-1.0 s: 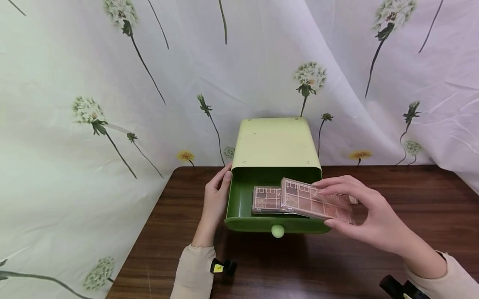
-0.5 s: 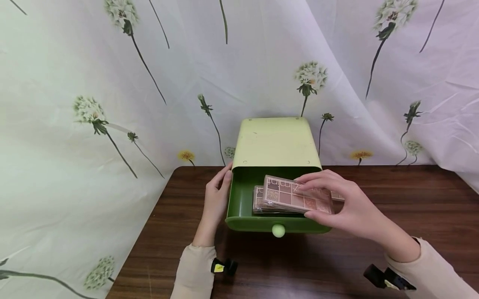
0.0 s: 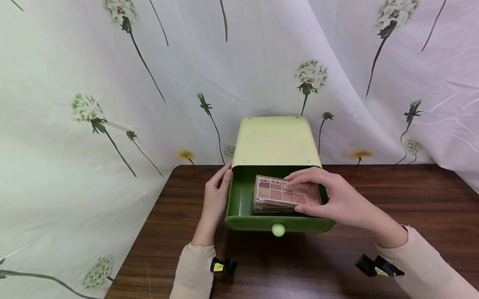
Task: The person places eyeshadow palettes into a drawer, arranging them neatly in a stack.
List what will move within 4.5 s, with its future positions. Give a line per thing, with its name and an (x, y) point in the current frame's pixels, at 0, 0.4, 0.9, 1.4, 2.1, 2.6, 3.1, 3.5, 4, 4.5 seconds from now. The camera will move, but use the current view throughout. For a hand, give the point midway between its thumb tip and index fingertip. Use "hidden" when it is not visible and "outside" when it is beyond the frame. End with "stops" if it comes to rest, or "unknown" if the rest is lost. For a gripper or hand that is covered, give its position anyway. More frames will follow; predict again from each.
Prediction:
right hand: (282, 199) (279, 201) (278, 203) (277, 204) (287, 192) (310, 185) (329, 183) (330, 180) (325, 183) (325, 183)

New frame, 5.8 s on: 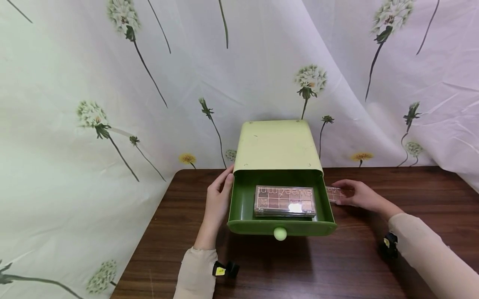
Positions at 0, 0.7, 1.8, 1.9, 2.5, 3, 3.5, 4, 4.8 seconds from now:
clear eyeshadow palette: (339, 196) (340, 197) (358, 206) (358, 206) (362, 202) (349, 198) (323, 197) (308, 196) (289, 194)
right hand: (324, 193) (326, 193) (347, 206) (347, 208) (355, 206) (338, 202) (310, 201) (297, 201) (277, 201)

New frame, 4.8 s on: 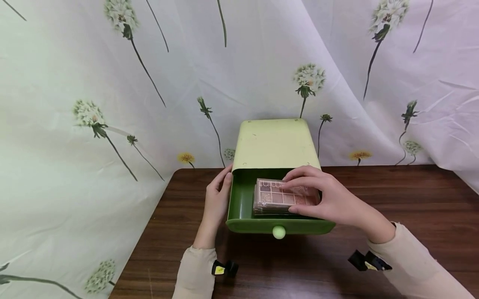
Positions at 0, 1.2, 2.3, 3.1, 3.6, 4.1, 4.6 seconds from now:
clear eyeshadow palette: (288, 194) (285, 195) (285, 195) (285, 195) (285, 190) (286, 183) (285, 176)
green drawer with round knob: (279, 207) (279, 207) (279, 207) (279, 206) (279, 201) (280, 195) (280, 189)
right hand: (276, 201) (286, 194) (280, 247) (271, 235) (270, 229) (270, 220) (270, 211)

